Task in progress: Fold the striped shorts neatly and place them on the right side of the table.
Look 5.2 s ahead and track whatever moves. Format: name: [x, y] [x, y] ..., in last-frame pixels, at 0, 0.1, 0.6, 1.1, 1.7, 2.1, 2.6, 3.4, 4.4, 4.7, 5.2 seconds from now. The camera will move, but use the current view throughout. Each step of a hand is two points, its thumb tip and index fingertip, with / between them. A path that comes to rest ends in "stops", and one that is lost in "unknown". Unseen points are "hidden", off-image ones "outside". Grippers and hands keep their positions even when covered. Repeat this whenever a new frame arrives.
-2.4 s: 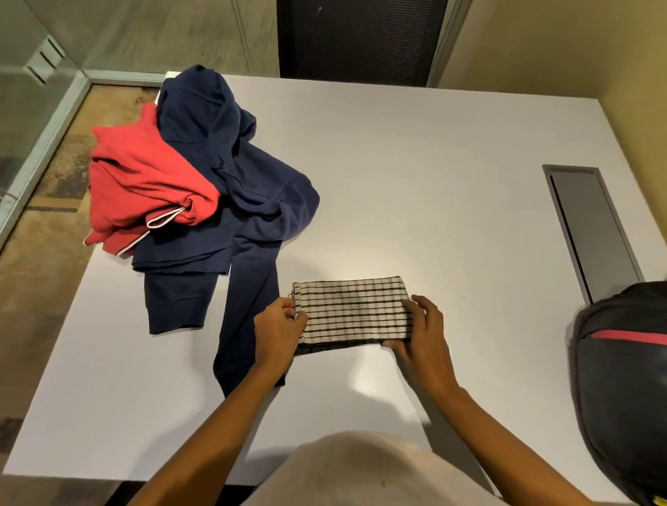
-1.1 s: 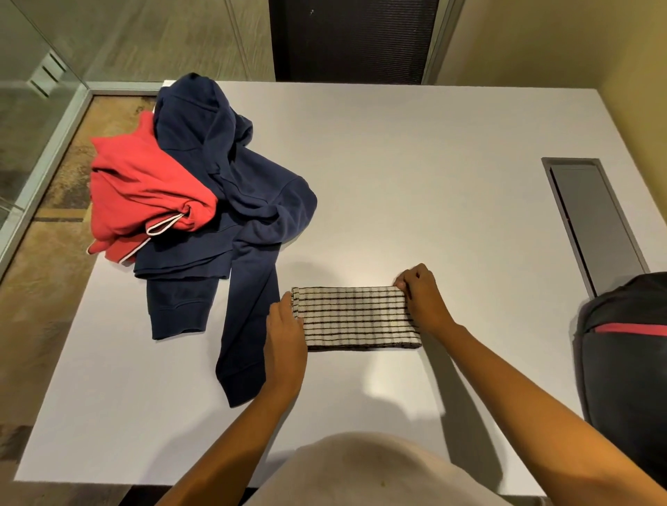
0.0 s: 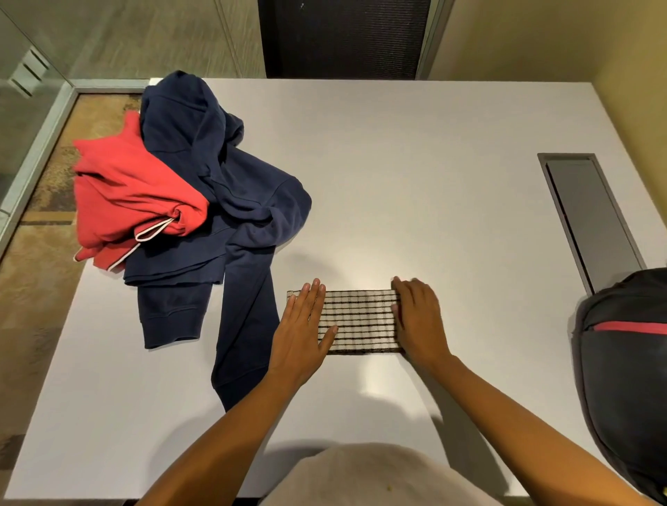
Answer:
black-and-white striped shorts: [352, 321] [353, 322] [353, 319] [352, 319] [352, 320] [353, 320] [368, 311] [377, 317] stops
left hand: [333, 323]/[319, 286] [333, 323]/[319, 286] [332, 322]/[316, 286] [332, 322]/[316, 285] [329, 324]/[312, 286] [324, 324]/[310, 288] [320, 318]/[312, 287] [329, 289]/[333, 276] [325, 329]/[312, 326] [332, 320]/[312, 319] [328, 319]/[317, 317]
right hand: [395, 302]/[393, 285] [395, 296]/[393, 291] [385, 289]/[399, 297] [401, 291]/[396, 288] [367, 323]/[377, 287] [343, 328]/[338, 295] [347, 318]/[347, 286] [439, 317]/[426, 298] [416, 350]/[418, 334] [400, 348]/[405, 331] [401, 348]/[403, 333]

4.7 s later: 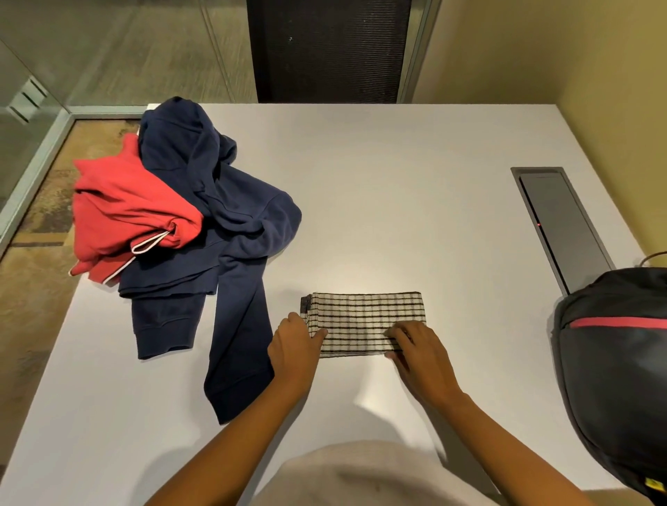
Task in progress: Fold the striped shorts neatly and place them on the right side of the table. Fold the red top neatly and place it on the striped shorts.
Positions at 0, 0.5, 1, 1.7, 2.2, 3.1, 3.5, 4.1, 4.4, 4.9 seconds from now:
black-and-white striped shorts: [365, 323] [367, 324] [357, 321] [350, 324] [349, 321] [361, 291] [448, 237] [512, 227] [518, 224] [494, 227]
left hand: [322, 325]/[302, 325] [318, 325]/[308, 324] [306, 327]/[302, 317] [300, 341]/[290, 320] [315, 331]/[304, 299] [317, 330]/[298, 299] [341, 296]/[326, 275] [344, 294]/[329, 274] [345, 295]/[330, 275] [274, 327]/[262, 311]
right hand: [388, 351]/[392, 335] [390, 351]/[391, 337] [408, 348]/[422, 330] [415, 340]/[411, 338] [365, 328]/[358, 299] [348, 311]/[330, 294] [425, 244]/[428, 225] [488, 224]/[500, 209] [475, 239]/[484, 225] [350, 291]/[347, 273]

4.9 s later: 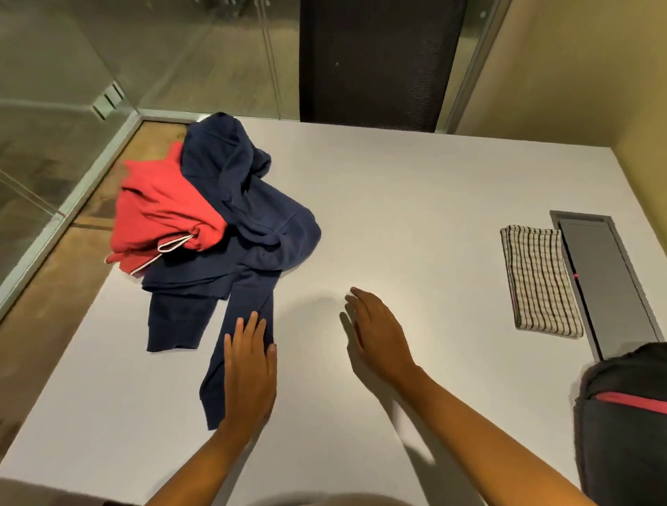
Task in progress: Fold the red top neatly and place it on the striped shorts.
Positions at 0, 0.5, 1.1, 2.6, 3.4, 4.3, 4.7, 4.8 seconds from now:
red polo shirt: [162, 212] [162, 212] [146, 209] [211, 233] [258, 282] [256, 277] [326, 308] [348, 315]
left hand: [270, 343]/[262, 324] [225, 375]/[207, 338] [219, 370]/[208, 348] [212, 367]/[201, 340] [215, 367]/[208, 349] [216, 367]/[207, 352] [215, 365]/[208, 358] [216, 365]/[208, 357]
right hand: [351, 317]/[351, 298] [211, 260]/[196, 230] [184, 223]/[175, 217] [224, 241]/[204, 209] [344, 339]/[334, 327] [258, 254]/[242, 241] [365, 283]/[348, 257] [397, 309]/[375, 279]

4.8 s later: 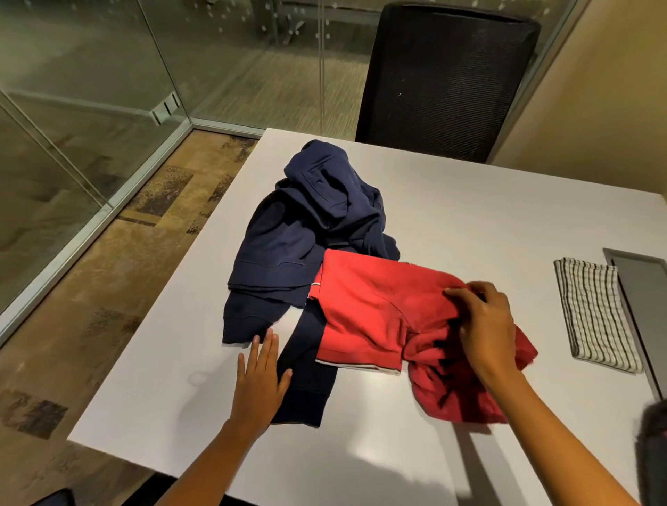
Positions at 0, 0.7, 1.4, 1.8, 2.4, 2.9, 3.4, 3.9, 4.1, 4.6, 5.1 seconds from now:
red polo shirt: [417, 326] [426, 338] [456, 337] [459, 337] [449, 312] [452, 309] [453, 314] [458, 326] [453, 331] [429, 347] [422, 359]
navy blue sweatshirt: [308, 235] [310, 240] [313, 236] [311, 236] [298, 213] [300, 213] [299, 203] stops
left hand: [285, 358]/[271, 351] [301, 345]/[298, 308] [345, 316]/[333, 266] [340, 278]/[316, 232] [298, 234]/[300, 208] [312, 262]/[322, 236] [341, 276]/[347, 263] [359, 336]/[362, 314] [338, 335]/[340, 329] [305, 388]/[303, 384] [361, 350]/[363, 354]
right hand: [472, 323]/[452, 292] [381, 321]/[363, 291] [422, 287]/[421, 275] [401, 299]/[402, 260] [403, 277]/[409, 254] [404, 263]/[412, 243] [419, 278]/[425, 256] [447, 336]/[456, 319] [453, 356]/[473, 330] [458, 371]/[459, 343] [455, 404]/[458, 406]

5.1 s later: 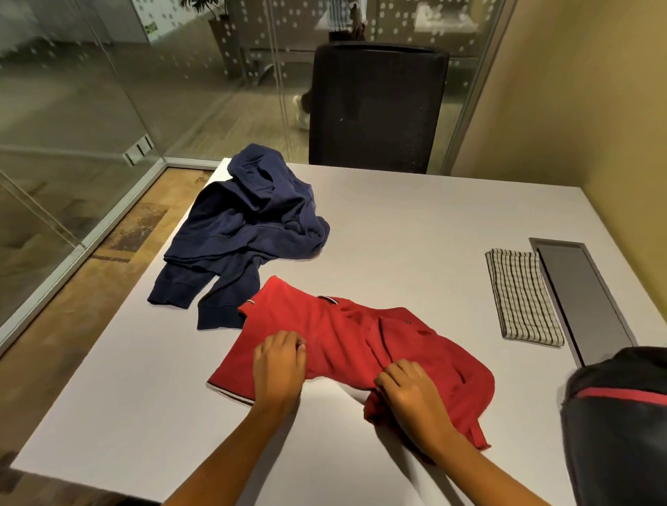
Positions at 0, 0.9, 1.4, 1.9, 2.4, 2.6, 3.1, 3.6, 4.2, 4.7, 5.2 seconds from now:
red polo shirt: [354, 349] [342, 357] [340, 341] [340, 347] [343, 317] [340, 318] [339, 313] [340, 331] [340, 349] [343, 354] [352, 329]
left hand: [299, 347]/[301, 351] [255, 329]/[246, 316] [216, 352]/[214, 346] [252, 311]/[241, 297] [228, 313]/[227, 313] [227, 316]/[224, 309] [299, 371]/[293, 349] [262, 376]/[265, 376] [262, 379]/[262, 389] [314, 315]/[315, 319] [315, 270]/[319, 277]
right hand: [385, 388]/[389, 390] [351, 305]/[351, 304] [338, 314]/[347, 311] [335, 316]/[350, 311] [381, 223]/[372, 219] [385, 232]/[374, 214] [405, 369]/[421, 360] [453, 401]/[462, 388] [428, 464]/[417, 446] [438, 334]/[435, 318] [417, 265]/[415, 261]

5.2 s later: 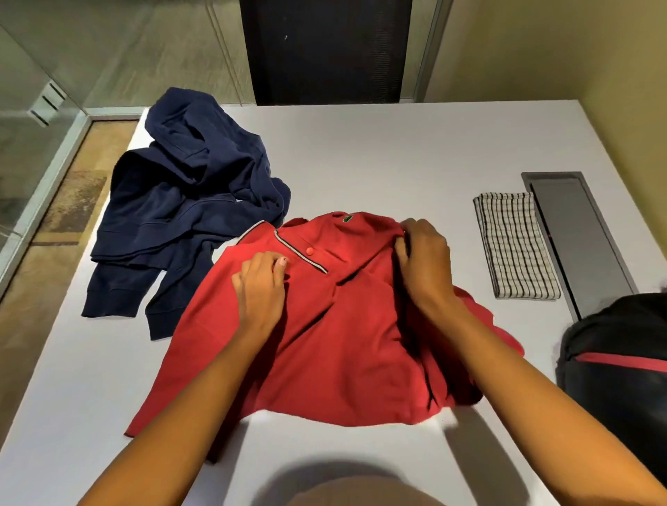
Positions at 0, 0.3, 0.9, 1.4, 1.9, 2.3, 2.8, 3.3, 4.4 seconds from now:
red polo shirt: [328, 323] [318, 319] [327, 341] [335, 348] [333, 339] [330, 340] [337, 337] [350, 303] [335, 318]
left hand: [276, 257]/[282, 263] [261, 235]/[273, 238] [328, 259]/[331, 238] [300, 228]/[305, 230] [271, 294]/[266, 293] [297, 257]/[291, 244] [297, 235]/[289, 227] [271, 202]/[258, 182] [302, 375]/[298, 340]
right hand: [397, 240]/[395, 234] [338, 350]/[348, 340] [443, 315]/[442, 306] [403, 309]/[397, 305] [437, 358]/[417, 357] [440, 305]/[418, 294] [468, 310]/[450, 308] [484, 261]/[479, 234] [439, 390]/[444, 366]

